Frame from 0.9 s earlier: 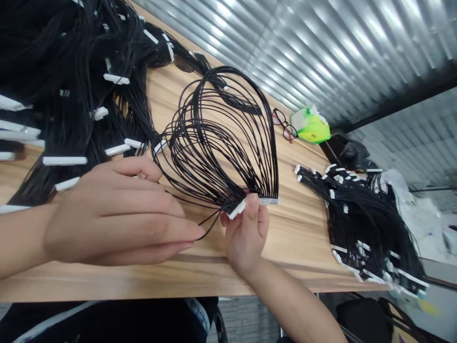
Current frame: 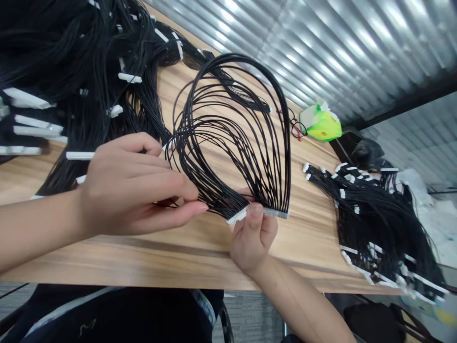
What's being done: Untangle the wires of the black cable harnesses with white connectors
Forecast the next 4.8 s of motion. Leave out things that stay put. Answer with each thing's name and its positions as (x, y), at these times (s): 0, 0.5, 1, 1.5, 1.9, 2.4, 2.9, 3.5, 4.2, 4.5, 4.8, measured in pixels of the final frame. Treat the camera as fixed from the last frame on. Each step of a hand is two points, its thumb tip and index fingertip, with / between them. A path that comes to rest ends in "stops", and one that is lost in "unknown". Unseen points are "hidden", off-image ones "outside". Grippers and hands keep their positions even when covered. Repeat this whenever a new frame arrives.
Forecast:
black wire harness with white connectors: (234, 141) (220, 151) (217, 155) (210, 152) (211, 155) (211, 149) (211, 158) (179, 203) (171, 211) (171, 210) (176, 207)
left hand: (205, 221)/(209, 186) (195, 186)/(214, 200) (209, 192)/(206, 193) (200, 191)/(202, 199) (202, 189)/(206, 192) (208, 257)/(162, 239) (198, 168)/(196, 167) (194, 172)/(209, 178) (206, 193)/(215, 200) (208, 190)/(214, 198) (208, 187)/(213, 189)

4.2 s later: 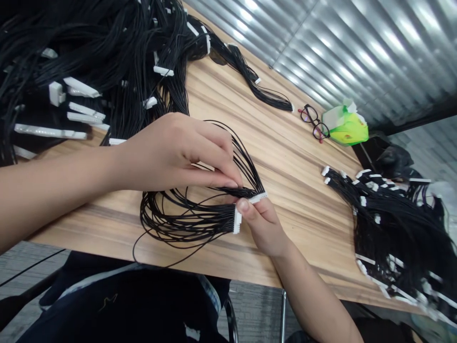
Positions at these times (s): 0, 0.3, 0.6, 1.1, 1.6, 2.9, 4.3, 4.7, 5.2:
black wire harness with white connectors: (201, 198) (202, 197) (206, 195) (249, 145) (250, 147) (244, 138) (247, 146) (244, 148) (242, 148)
left hand: (238, 184)/(246, 192) (242, 181)/(244, 190) (242, 178)/(243, 181) (233, 188)/(240, 189) (234, 186)/(240, 184) (241, 196)/(224, 199) (235, 185)/(239, 185) (222, 185)/(244, 188) (225, 184)/(236, 187)
right hand: (237, 197)/(222, 221) (237, 196)/(225, 222) (238, 194)/(225, 219) (269, 178)/(247, 189) (263, 184)/(243, 203) (267, 170)/(248, 180) (266, 187)/(242, 189) (262, 187)/(237, 194) (258, 182)/(238, 197)

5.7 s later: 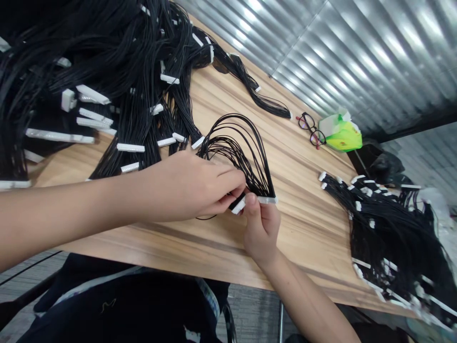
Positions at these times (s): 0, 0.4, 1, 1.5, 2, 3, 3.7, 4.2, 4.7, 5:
black wire harness with white connectors: (239, 157) (244, 154) (245, 156) (237, 154) (244, 153) (198, 213) (223, 185) (248, 156) stops
left hand: (236, 187)/(227, 192) (239, 191)/(229, 188) (236, 187)/(242, 192) (238, 187)/(223, 192) (245, 181)/(240, 184) (237, 187)/(245, 199) (247, 162)/(254, 166) (234, 184)/(239, 189) (238, 186)/(237, 189) (232, 185)/(241, 189)
right hand: (245, 193)/(238, 213) (253, 189)/(242, 211) (259, 189)/(240, 204) (249, 187)/(236, 206) (262, 179)/(247, 189) (234, 210)/(231, 233) (250, 191)/(234, 213) (264, 189)/(246, 191) (257, 188)/(241, 208) (262, 187)/(243, 201)

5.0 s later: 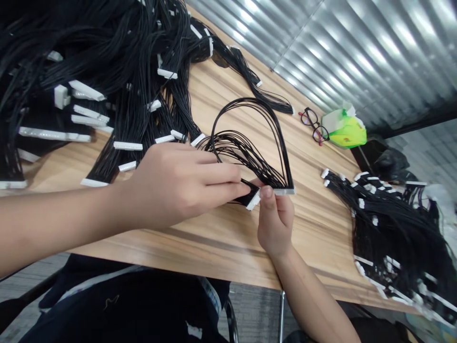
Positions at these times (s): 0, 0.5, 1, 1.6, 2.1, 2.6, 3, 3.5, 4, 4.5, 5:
black wire harness with white connectors: (248, 152) (240, 153) (234, 157) (241, 159) (236, 161) (237, 153) (233, 154) (211, 190) (197, 225) (233, 171) (231, 165)
left hand: (232, 184)/(242, 188) (240, 188)/(239, 192) (245, 254)/(206, 237) (239, 191)/(242, 188) (235, 185)/(231, 185) (243, 224)/(208, 213) (237, 176)/(245, 181) (234, 150)/(238, 157) (239, 185)/(248, 197) (242, 189)/(235, 184) (232, 181)/(220, 187)
right hand: (264, 186)/(244, 200) (253, 186)/(240, 212) (258, 174)/(240, 184) (264, 181)/(242, 187) (250, 184)/(238, 208) (254, 178)/(240, 196) (256, 177)/(240, 188) (240, 199)/(237, 229) (238, 207)/(235, 234) (257, 184)/(243, 205) (245, 185)/(241, 213)

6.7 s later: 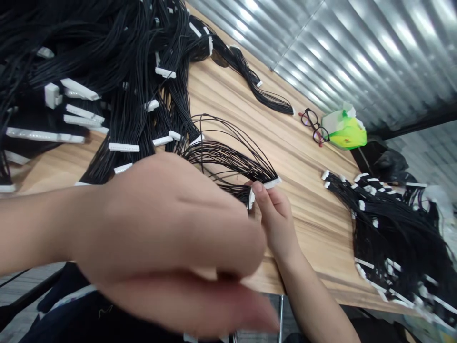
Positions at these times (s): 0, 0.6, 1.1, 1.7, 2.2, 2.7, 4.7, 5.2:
black wire harness with white connectors: (227, 162) (234, 167) (239, 163) (223, 185) (218, 189) outside hidden hidden
left hand: (277, 262)/(217, 257) (239, 190)/(235, 192) (242, 178)/(224, 182) (230, 190)/(225, 198) (254, 220)/(168, 173) (352, 213)/(360, 206) unknown
right hand: (251, 178)/(242, 197) (253, 185)/(238, 204) (256, 183)/(242, 205) (244, 191)/(246, 218) (244, 187)/(241, 211) outside (330, 165)/(318, 158) (281, 175)/(243, 193)

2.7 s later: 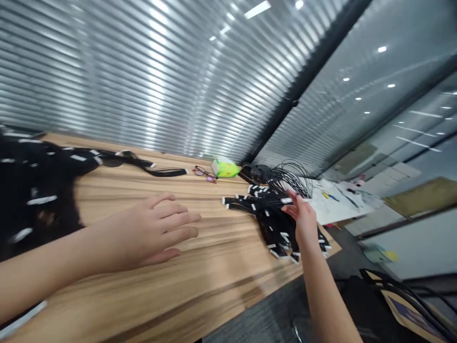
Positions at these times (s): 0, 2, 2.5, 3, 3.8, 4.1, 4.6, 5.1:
black wire harness with white connectors: hidden (142, 181) (167, 218) (153, 225) (152, 225) (152, 230) (152, 231) (164, 220)
left hand: (182, 243)/(193, 234) outside (170, 234)/(168, 258) unknown
right hand: (291, 193)/(279, 200) (181, 217)/(183, 212) (160, 237)/(147, 264) (154, 244)/(127, 285) (163, 250)/(171, 272) (165, 259)/(169, 282) (162, 259)/(165, 282) (174, 244)/(179, 259)

